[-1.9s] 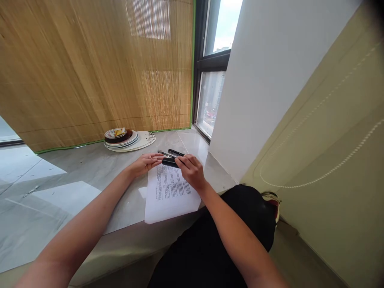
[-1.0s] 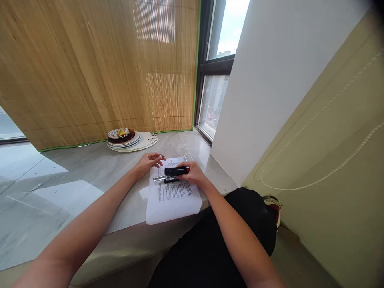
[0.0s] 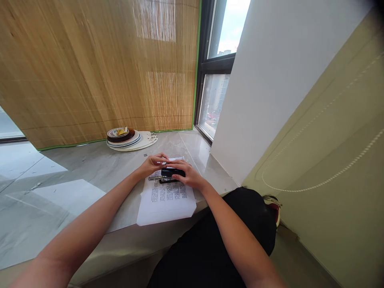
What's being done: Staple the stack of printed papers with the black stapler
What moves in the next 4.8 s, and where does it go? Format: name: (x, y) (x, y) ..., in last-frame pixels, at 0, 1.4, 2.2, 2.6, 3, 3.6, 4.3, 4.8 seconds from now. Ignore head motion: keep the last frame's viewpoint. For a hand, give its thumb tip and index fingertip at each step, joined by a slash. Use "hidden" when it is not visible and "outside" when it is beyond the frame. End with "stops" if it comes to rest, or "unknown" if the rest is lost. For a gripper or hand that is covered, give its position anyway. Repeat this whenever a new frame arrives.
black stapler: (172, 174) (171, 175) (173, 176) (172, 176) (178, 163) (176, 163) stops
left hand: (167, 166)/(170, 163) (165, 164)/(168, 158) (148, 157)/(148, 155) (154, 153)/(153, 150) (159, 152)/(163, 152) (163, 152)/(166, 155) (169, 165)/(168, 166) (170, 165)/(169, 166)
right hand: (171, 176)/(164, 166) (172, 174)/(164, 165) (193, 150)/(192, 146) (175, 168)/(172, 161) (178, 166)/(178, 159) stops

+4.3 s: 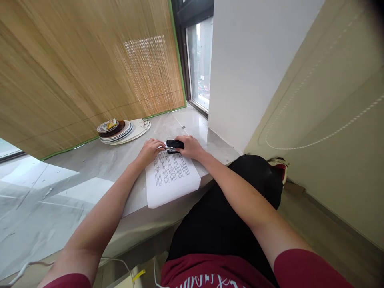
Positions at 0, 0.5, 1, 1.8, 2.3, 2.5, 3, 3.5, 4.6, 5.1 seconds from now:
left hand: (166, 149)/(165, 150) (167, 149)/(166, 150) (165, 149)/(165, 148) (163, 146)/(162, 143) (166, 150)/(166, 149) (166, 150)/(165, 148) (162, 144)/(161, 142) (165, 148)/(166, 147) (167, 152)/(167, 152) (167, 150)/(165, 149)

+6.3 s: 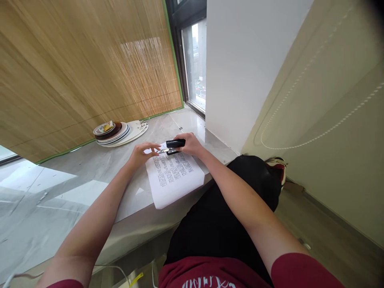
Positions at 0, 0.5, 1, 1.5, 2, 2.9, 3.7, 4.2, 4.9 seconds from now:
black stapler: (175, 146) (167, 153) (173, 146) (187, 141) (175, 144) (173, 148) (177, 141) (182, 140) (183, 139)
stack of printed papers: (173, 174) (173, 174) (173, 174) (164, 174) (166, 179) (169, 178) stops
left hand: (161, 154)/(161, 147) (164, 157)/(162, 150) (164, 153)/(165, 148) (169, 160)/(175, 153) (172, 165)/(181, 156) (172, 166)/(181, 157) (171, 164)/(179, 153) (171, 164)/(175, 154) (170, 165)/(175, 150)
right hand: (176, 149)/(172, 143) (169, 159)/(163, 152) (176, 150)/(172, 145) (191, 144)/(187, 138) (178, 146)/(172, 142) (177, 148)/(171, 146) (186, 143)/(177, 136) (190, 141)/(185, 133) (190, 141)/(186, 133)

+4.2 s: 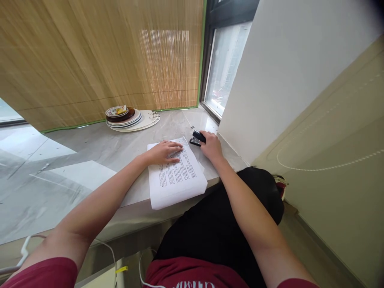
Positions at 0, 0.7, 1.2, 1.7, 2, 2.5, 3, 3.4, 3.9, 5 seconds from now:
black stapler: (199, 138) (200, 138) (201, 135) (167, 150) (177, 148) stops
stack of printed papers: (176, 174) (176, 174) (177, 171) (181, 163) (181, 163) (181, 163) (181, 163) (181, 163) (157, 166) (176, 165)
left hand: (179, 161)/(185, 151) (179, 161)/(185, 147) (177, 148)/(181, 141) (153, 128)/(157, 134) (155, 130)/(158, 135) (138, 123)/(142, 131) (118, 120)/(117, 133) (121, 122)/(119, 134) (121, 121)/(119, 134) (159, 137)/(158, 145)
right hand: (202, 141)/(198, 133) (202, 141)/(199, 133) (202, 140)/(201, 137) (169, 158)/(169, 154) (180, 156)/(180, 152) (184, 133)/(183, 133) (171, 138)/(176, 132) (179, 136)/(183, 129) (150, 139)/(153, 132) (169, 136)/(171, 131)

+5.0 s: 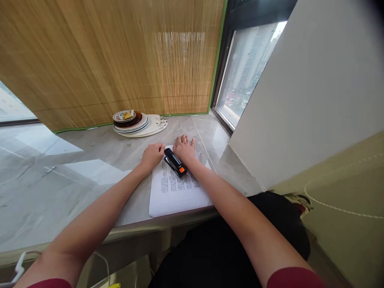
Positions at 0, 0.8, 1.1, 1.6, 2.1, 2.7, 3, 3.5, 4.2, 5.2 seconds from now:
black stapler: (175, 162) (175, 161) (175, 160) (176, 163) (176, 162) (177, 163) (179, 162) (178, 162) (176, 146) (171, 151)
left hand: (165, 145)/(163, 153) (165, 154)/(172, 153) (165, 154)/(172, 152) (166, 154)/(172, 153) (166, 153)/(172, 152) (167, 153)/(173, 152) (166, 152)/(173, 152) (167, 152)/(173, 152) (166, 150)/(172, 151) (158, 149)/(168, 147)
right hand: (176, 144)/(179, 138) (177, 139)/(187, 144) (177, 140)/(188, 143) (177, 145)/(183, 148) (177, 146)/(185, 147) (177, 148)/(186, 150) (177, 149)/(186, 151) (169, 151)/(182, 150) (176, 145)/(175, 140) (169, 152)/(167, 149)

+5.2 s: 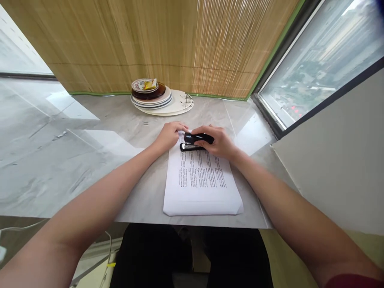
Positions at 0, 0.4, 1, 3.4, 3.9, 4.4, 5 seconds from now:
black stapler: (197, 142) (199, 141) (198, 143) hidden hidden (197, 141) (204, 125)
left hand: (177, 135)/(190, 135) (178, 133)/(188, 134) (181, 133)/(188, 134) outside outside unknown
right hand: (194, 143)/(192, 137) (216, 137)/(218, 133) (211, 138)/(214, 138) unknown

